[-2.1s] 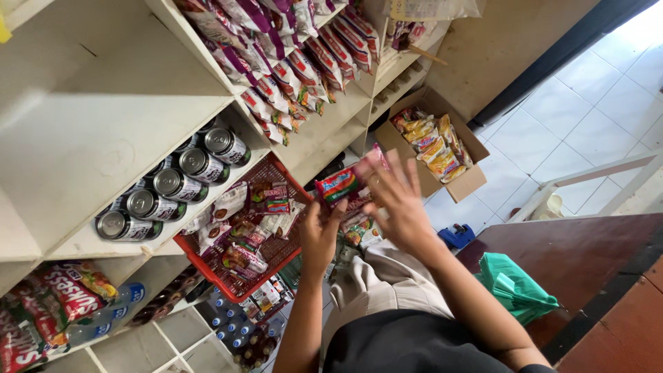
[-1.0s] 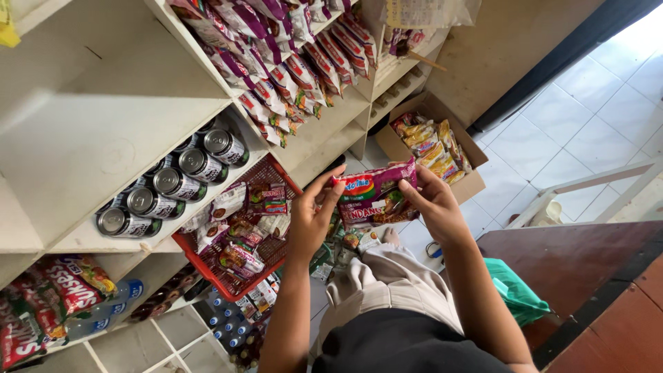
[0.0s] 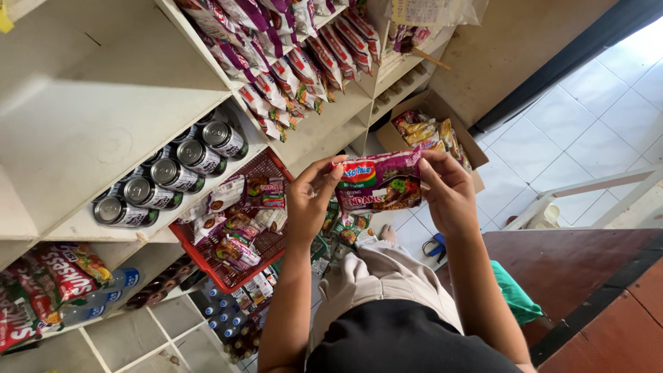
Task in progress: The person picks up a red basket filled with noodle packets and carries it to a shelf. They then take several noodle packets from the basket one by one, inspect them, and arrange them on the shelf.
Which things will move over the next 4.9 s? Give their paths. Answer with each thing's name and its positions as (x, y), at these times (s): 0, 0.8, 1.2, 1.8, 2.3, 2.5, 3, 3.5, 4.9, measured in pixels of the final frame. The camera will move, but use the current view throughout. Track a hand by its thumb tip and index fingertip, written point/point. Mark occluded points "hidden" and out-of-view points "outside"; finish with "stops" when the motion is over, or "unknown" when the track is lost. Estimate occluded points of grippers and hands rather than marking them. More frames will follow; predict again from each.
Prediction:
purple Indomie Rendang noodle packet: (378, 182) (379, 186) (371, 176) (397, 180) (402, 186) (397, 186) (361, 188) (338, 201) outside
left hand: (338, 170)/(342, 158) (331, 171)/(341, 163) (397, 199)/(389, 160) (362, 177)/(355, 143) (352, 190)/(352, 171) (363, 204)/(366, 193) (332, 211)/(334, 194) (290, 189)/(297, 173) (434, 6)/outside
right hand: (427, 165)/(422, 157) (429, 174)/(434, 174) (413, 175)/(417, 171) (445, 169)/(447, 168) (458, 172)/(457, 171) (451, 178)/(450, 175) (399, 201)/(392, 189) (377, 207)/(373, 197) (410, 39)/outside

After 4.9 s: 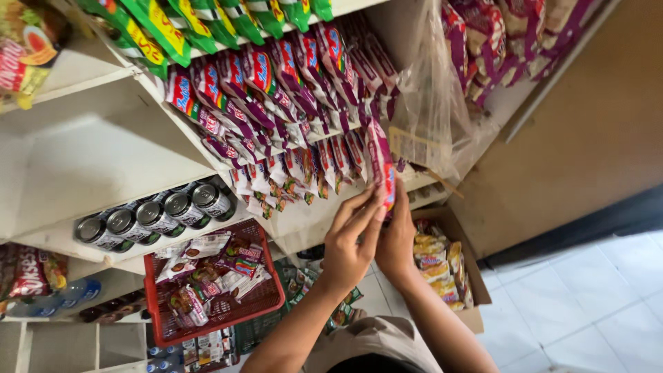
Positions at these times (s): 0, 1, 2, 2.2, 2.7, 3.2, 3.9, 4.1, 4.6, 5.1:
purple Indomie Rendang noodle packet: (381, 166) (348, 64) hidden hidden hidden hidden hidden hidden hidden hidden
purple Indomie Rendang noodle packet: (189, 306) (189, 306) (189, 306) (189, 306) (210, 275) (231, 276) (298, 291) (303, 307) (318, 326) (335, 317)
left hand: (376, 209)/(377, 187) (352, 124)/(343, 84) (206, 297)/(188, 278) (194, 310)/(179, 284) (214, 302)/(194, 275) (207, 300)/(201, 283) (283, 303)/(290, 288) (292, 313)/(300, 298) (306, 328)/(315, 312) (315, 309)/(322, 288)
right hand: (376, 206)/(401, 177) (353, 90)/(362, 60) (234, 263)/(231, 244) (221, 284)/(216, 262) (214, 289)/(223, 278) (246, 288)/(248, 289) (285, 322)/(288, 293) (333, 311)/(344, 281) (369, 323)/(378, 292) (333, 326)/(344, 311)

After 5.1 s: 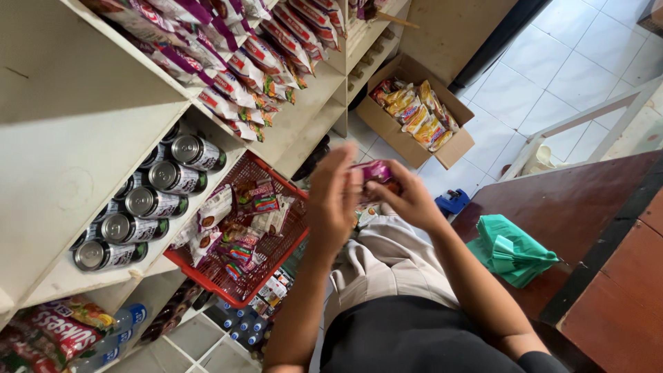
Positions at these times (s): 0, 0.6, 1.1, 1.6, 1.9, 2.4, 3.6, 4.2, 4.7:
purple Indomie Rendang noodle packet: (371, 178) (357, 171) (380, 170) (351, 177) (345, 183) (351, 175) (347, 165) (342, 170) (343, 138)
left hand: (354, 170)/(348, 147) (383, 181)/(379, 151) (317, 181)/(316, 165) (311, 191)/(313, 181) (301, 196)/(307, 191) (333, 189)/(315, 160) (299, 170)/(308, 170) (292, 176)/(300, 184) (305, 157)/(310, 138)
right hand: (373, 188)/(373, 172) (385, 173)/(379, 160) (413, 155)/(402, 151) (397, 164)/(382, 160) (386, 169)/(382, 169) (386, 164)/(385, 165) (401, 162)/(390, 158) (390, 168)/(391, 168) (384, 164)/(394, 135)

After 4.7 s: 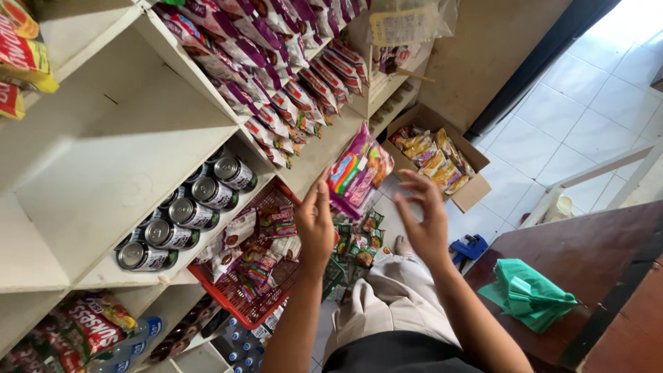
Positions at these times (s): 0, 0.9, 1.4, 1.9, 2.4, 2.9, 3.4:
purple Indomie Rendang noodle packet: (358, 172) outside outside outside stops
left hand: (323, 186)/(328, 169) (359, 6)/outside outside (306, 17)/outside (303, 7)/outside (269, 72)/(248, 55) (244, 53)/(219, 28)
right hand: (395, 199)/(406, 173) outside outside outside (306, 7)/outside (284, 69)/(271, 44) (252, 55)/(237, 26)

